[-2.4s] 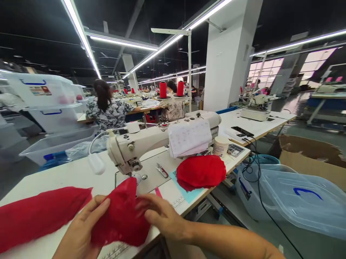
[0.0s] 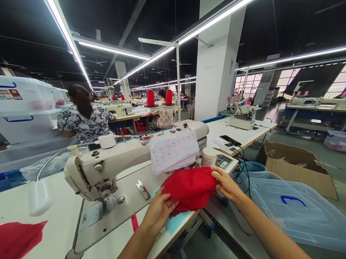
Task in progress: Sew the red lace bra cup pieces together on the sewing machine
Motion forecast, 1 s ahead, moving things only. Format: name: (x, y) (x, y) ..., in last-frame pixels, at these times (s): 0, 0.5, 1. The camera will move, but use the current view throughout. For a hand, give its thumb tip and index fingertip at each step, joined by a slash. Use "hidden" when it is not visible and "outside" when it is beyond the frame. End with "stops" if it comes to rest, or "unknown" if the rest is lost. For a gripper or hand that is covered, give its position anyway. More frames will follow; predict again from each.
left hand: (172, 193)/(168, 178) (171, 193)/(169, 179) (173, 215)/(167, 193)
right hand: (210, 171)/(210, 165) (208, 174)/(207, 163) (209, 179)/(206, 167)

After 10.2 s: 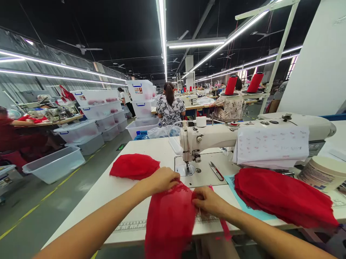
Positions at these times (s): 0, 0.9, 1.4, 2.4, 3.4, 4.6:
red lace bra cup piece: (170, 219) (169, 194) (170, 193) (167, 179) (166, 173) (166, 167)
left hand: (176, 182)/(177, 185) (189, 189)/(189, 180) (191, 190)/(192, 182) (187, 183)/(186, 164) (185, 189)/(191, 181) (178, 170)/(182, 164)
right hand: (194, 203)/(192, 207) (199, 181)/(195, 185) (200, 182)/(194, 185) (195, 183)/(192, 187) (195, 182)/(189, 181) (192, 175)/(189, 172)

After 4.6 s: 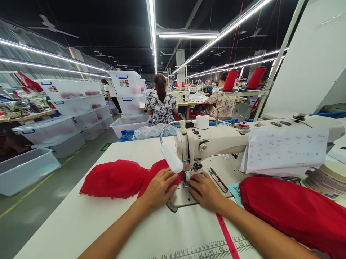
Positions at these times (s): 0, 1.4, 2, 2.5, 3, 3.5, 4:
red lace bra cup piece: (158, 180) (176, 219) (169, 214) (167, 207) (166, 198) (166, 189) (169, 192)
left hand: (174, 184)/(177, 175) (168, 202)/(166, 198) (157, 199)/(153, 190) (190, 235)/(197, 208) (187, 212)/(191, 195) (186, 197)/(187, 185) (155, 218)/(155, 209)
right hand: (191, 188)/(187, 185) (197, 193)/(189, 195) (195, 195)/(188, 198) (193, 195)/(184, 196) (194, 186)/(186, 184) (197, 184)/(190, 184) (190, 205)/(182, 206)

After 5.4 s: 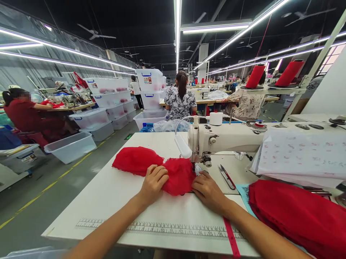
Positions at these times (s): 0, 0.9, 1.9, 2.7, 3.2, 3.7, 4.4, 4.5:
red lace bra cup piece: (176, 176) (176, 182) (171, 180) stops
left hand: (161, 180)/(170, 183) (184, 205)/(189, 191) (189, 205)/(192, 186) (189, 208)/(194, 191) (188, 206)/(191, 188) (187, 206)/(191, 189) (185, 202)/(191, 188) (186, 201)/(191, 188)
right hand: (194, 186)/(193, 193) (204, 176)/(198, 178) (200, 176)/(196, 178) (198, 183)/(194, 186) (198, 184)/(195, 188) (198, 183)/(194, 185) (198, 181)/(193, 183) (198, 180)/(193, 182)

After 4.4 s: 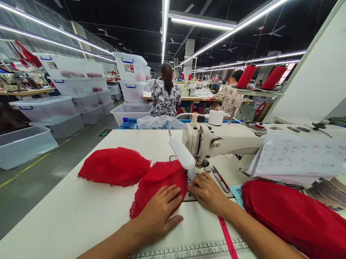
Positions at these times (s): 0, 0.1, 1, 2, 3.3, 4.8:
red lace bra cup piece: (160, 189) (160, 189) (164, 184) (167, 187) (167, 186) (167, 176)
left hand: (180, 217)/(185, 198) (181, 216)/(185, 198) (194, 195)/(186, 179) (185, 229)/(186, 202) (184, 228)/(187, 203) (188, 218)/(188, 198)
right hand: (193, 188)/(187, 191) (193, 188)/(187, 190) (198, 181)/(192, 182) (195, 186)/(189, 188) (192, 190)/(187, 192) (192, 192)/(187, 195)

